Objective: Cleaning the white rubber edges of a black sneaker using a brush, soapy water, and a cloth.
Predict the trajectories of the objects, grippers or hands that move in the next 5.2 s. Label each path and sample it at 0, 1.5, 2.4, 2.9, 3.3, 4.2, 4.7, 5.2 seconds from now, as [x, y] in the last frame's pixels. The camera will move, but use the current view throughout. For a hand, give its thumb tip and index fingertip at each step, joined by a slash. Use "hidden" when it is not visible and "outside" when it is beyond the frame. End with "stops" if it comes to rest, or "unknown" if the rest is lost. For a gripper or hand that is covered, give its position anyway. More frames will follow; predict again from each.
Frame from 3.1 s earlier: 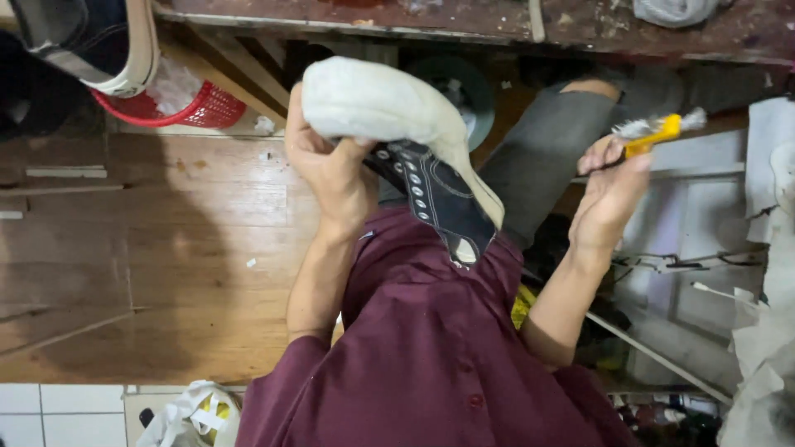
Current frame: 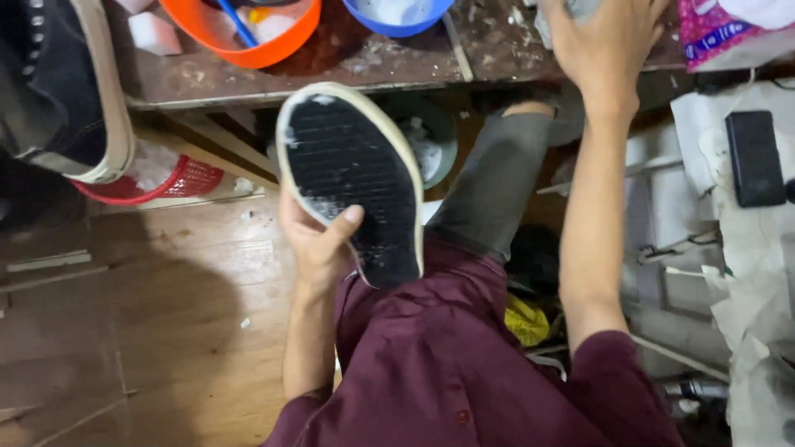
black sneaker with white rubber edge: [353, 180] [458, 225] [427, 231] [417, 208] [401, 201] [392, 205] [425, 190] [403, 194]
grey cloth: hidden [483, 100] [413, 168] [394, 237] [484, 242] [402, 202] [412, 219] [426, 188]
left hand: [358, 205]/[317, 155] [460, 148]/[483, 137] [436, 180]/[468, 197] [429, 188]/[439, 198] [360, 156]/[413, 174] [361, 166]/[384, 160] [377, 165]/[396, 163] [367, 163]/[380, 165]

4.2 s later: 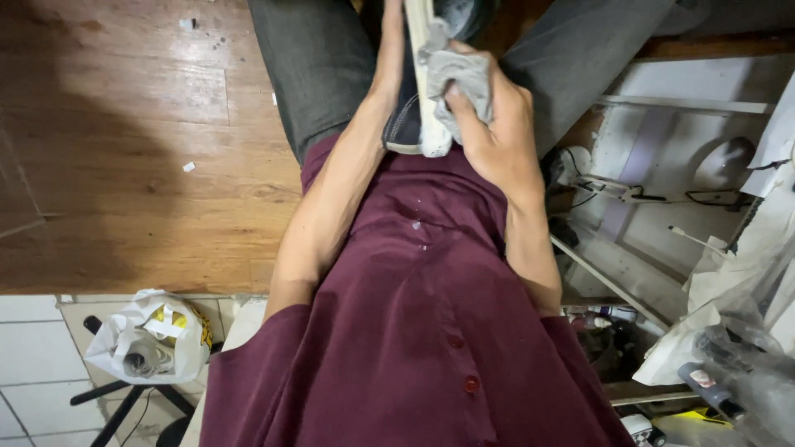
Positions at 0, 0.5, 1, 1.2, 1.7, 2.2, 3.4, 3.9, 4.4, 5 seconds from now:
black sneaker with white rubber edge: [420, 68] [467, 57] [450, 60] [440, 37] [534, 103] [580, 149] outside outside outside outside
grey cloth: [457, 77] [475, 115] [511, 67] [489, 80] [672, 219] outside outside stops
left hand: outside outside outside [445, 34]/outside [545, 192]/outside [570, 189]/[563, 35] outside outside outside outside
right hand: [450, 88]/[450, 49] [463, 116]/[471, 102] [501, 63]/[526, 58] [478, 69]/[505, 48] [662, 197]/[712, 160] outside unknown

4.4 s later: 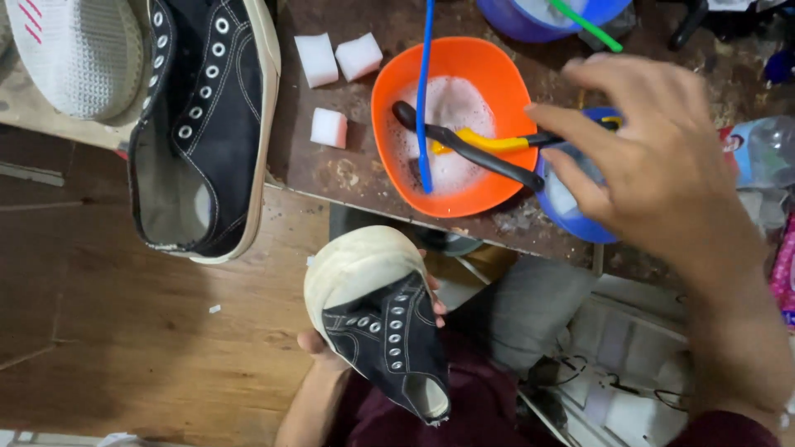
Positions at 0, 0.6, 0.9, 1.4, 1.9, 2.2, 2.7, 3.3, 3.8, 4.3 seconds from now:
black sneaker with white rubber edge: [379, 320] [363, 287] [378, 288] [420, 312] [507, 330] [526, 323] [533, 328] [518, 353] [527, 348] [521, 346]
yellow scrub brush: [515, 143] [528, 104] [500, 103] [644, 142] [631, 186] [656, 190] [687, 232] [591, 363] [601, 320] [566, 353]
left hand: [300, 344]/[420, 253] [270, 301]/[404, 241] [284, 304]/[422, 229] [354, 354]/[440, 235] [482, 365]/[502, 249] [517, 370]/[512, 253] [522, 330]/[523, 268] [518, 332]/[518, 323] [529, 336]/[524, 313] [527, 331]/[519, 310]
right hand: [547, 148]/[539, 117] [545, 112]/[538, 95] [529, 110]/[516, 93] [676, 160]/[684, 143] [659, 193]/[672, 183] [678, 202]/[696, 197] [708, 255]/[709, 240] [589, 342]/[655, 340] [659, 330]/[617, 320] [582, 324]/[579, 326]

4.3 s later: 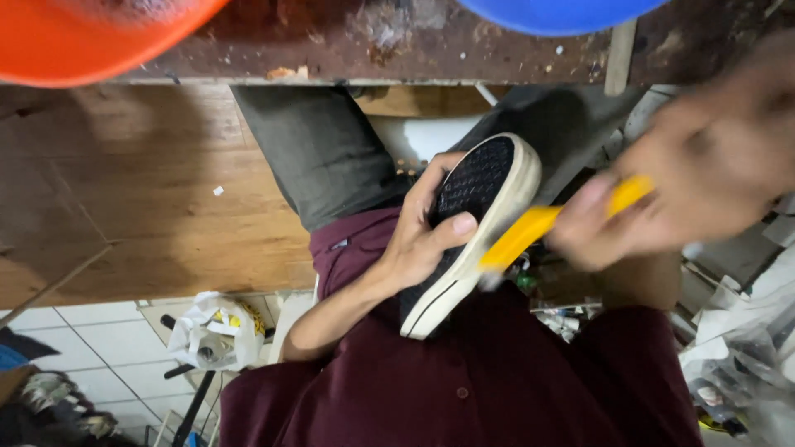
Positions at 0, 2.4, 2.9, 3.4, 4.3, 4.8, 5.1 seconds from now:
black sneaker with white rubber edge: [472, 236] [489, 243] [486, 244] [487, 266] [469, 340] [400, 299] [386, 290]
yellow scrub brush: [565, 217] hidden [579, 224] [550, 280] outside [437, 409] [406, 347]
left hand: [472, 221]/[481, 173] [490, 234]/[496, 181] [489, 229]/[491, 185] [494, 252]/[498, 203] [466, 318]/[501, 277] [388, 242]/[396, 244] [373, 236]/[393, 219]

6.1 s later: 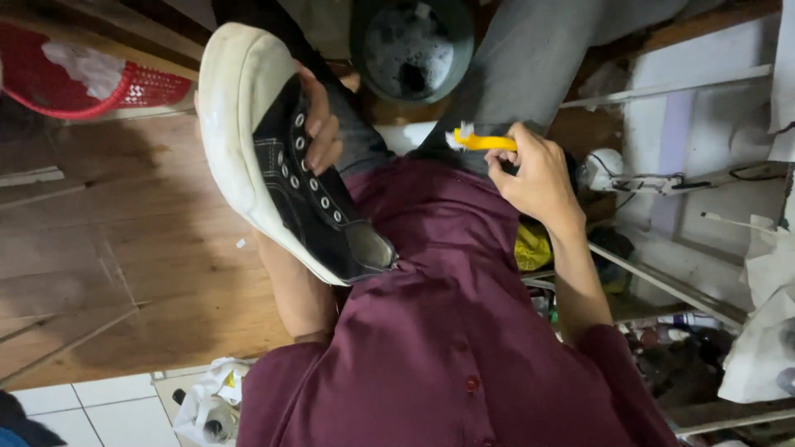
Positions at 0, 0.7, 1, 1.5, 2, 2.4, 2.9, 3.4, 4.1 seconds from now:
black sneaker with white rubber edge: [286, 161] [275, 179] [268, 184] [275, 182] [279, 182] [312, 180] [393, 169] [397, 162] [425, 178]
yellow scrub brush: [492, 143] [450, 154] [465, 140] [455, 168] [503, 85] [482, 83] [527, 98] [419, 167] [473, 201]
left hand: [332, 88]/[348, 84] [289, 105]/[326, 92] [268, 110]/[320, 91] [244, 106]/[319, 78] [251, 101]/[345, 84] [245, 118]/[346, 85] [372, 98]/[425, 74] [384, 98]/[408, 116] [423, 117]/[454, 116]
right hand: [492, 165]/[509, 158] [463, 171]/[478, 172] [469, 168]/[483, 165] [472, 168]/[479, 172] [460, 97]/[485, 122] [478, 105]/[492, 91] [563, 129]/[556, 61] [403, 179]/[488, 135] [521, 164]/outside

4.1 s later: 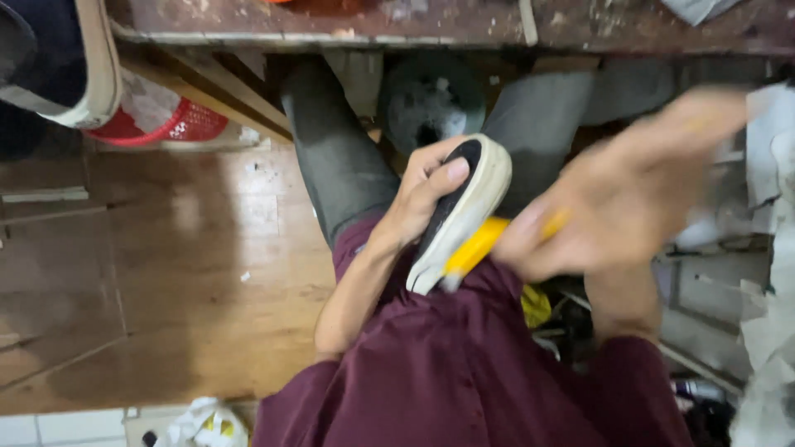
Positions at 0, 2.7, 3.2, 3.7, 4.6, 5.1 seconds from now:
black sneaker with white rubber edge: [460, 214] [451, 211] [442, 200] [433, 213] [461, 214] [463, 224]
yellow scrub brush: [503, 233] hidden hidden hidden [554, 221] [540, 243]
left hand: [465, 163]/[485, 166] [445, 152]/[473, 144] [436, 152]/[468, 146] [433, 168]/[460, 176] [480, 182]/[477, 186] [486, 194]/[485, 191]

